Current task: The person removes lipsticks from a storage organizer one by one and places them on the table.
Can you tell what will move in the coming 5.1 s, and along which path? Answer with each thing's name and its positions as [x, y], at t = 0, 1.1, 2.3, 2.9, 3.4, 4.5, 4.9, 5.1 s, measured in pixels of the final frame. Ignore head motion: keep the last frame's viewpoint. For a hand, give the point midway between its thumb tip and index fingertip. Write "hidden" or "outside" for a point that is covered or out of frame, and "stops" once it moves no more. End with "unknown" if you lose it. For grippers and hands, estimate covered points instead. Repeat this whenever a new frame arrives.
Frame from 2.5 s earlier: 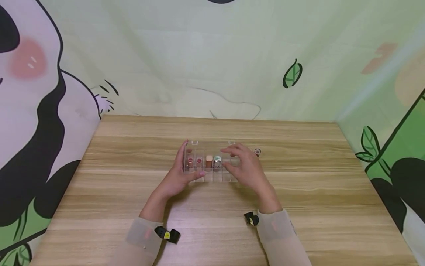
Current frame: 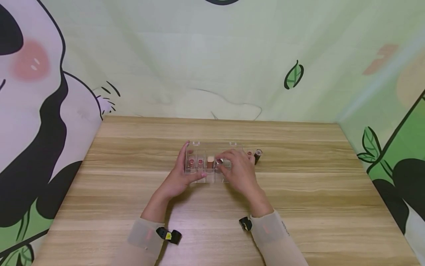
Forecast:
right hand: [214, 159] [215, 159] [218, 156] [219, 154] [220, 153] [223, 152] stops

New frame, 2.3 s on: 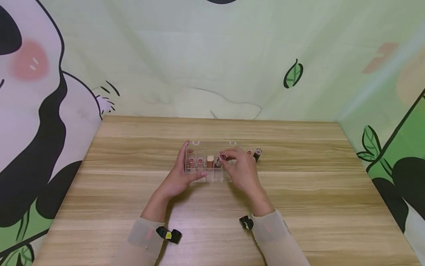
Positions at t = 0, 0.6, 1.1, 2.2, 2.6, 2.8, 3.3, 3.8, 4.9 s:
red lipstick with silver cap: [220, 161] [221, 160] [221, 160] [222, 158] [224, 157] [224, 157] [225, 157] [226, 155] [235, 151]
right hand: [217, 155] [219, 153] [219, 153] [222, 151] [223, 151] [223, 151] [225, 150] [226, 148] [236, 144]

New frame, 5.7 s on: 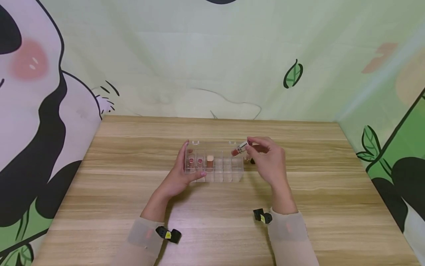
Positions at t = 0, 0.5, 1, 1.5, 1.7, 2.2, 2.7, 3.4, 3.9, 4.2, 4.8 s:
red lipstick with silver cap: [240, 149] [243, 148] [247, 146] [249, 146] [250, 146] [251, 145] [253, 145] [255, 145] [256, 145] stops
right hand: [242, 143] [245, 141] [249, 140] [251, 140] [252, 140] [253, 140] [255, 139] [257, 139] [258, 139] stops

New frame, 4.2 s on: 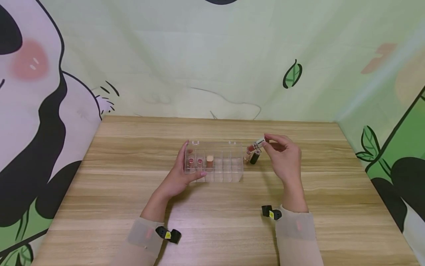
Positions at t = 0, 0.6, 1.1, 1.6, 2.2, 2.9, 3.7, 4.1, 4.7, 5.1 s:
red lipstick with silver cap: [257, 144] [259, 144] [260, 144] [261, 144] [263, 144] [264, 144] [267, 145] stops
right hand: [258, 138] [260, 138] [261, 138] [261, 138] [263, 138] [264, 137] stops

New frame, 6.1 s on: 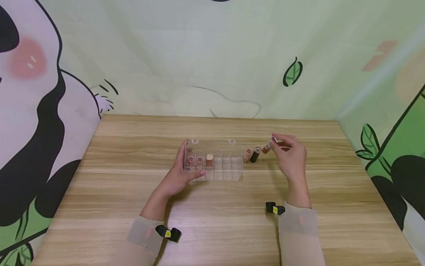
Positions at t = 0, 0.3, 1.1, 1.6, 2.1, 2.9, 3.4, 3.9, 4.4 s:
red lipstick with silver cap: [269, 146] [268, 147] [267, 150] [266, 151] [266, 152] stops
right hand: [265, 138] [264, 139] [262, 141] [261, 142] [261, 143] [260, 146] stops

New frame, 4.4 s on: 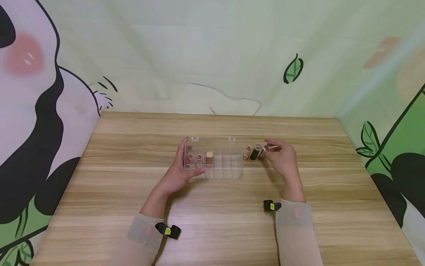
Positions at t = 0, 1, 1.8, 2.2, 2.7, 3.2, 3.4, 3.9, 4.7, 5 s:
right hand: [259, 145] [256, 142] [247, 141] [246, 141] [241, 142] [235, 144] [233, 145] [229, 147] [224, 149] [223, 149]

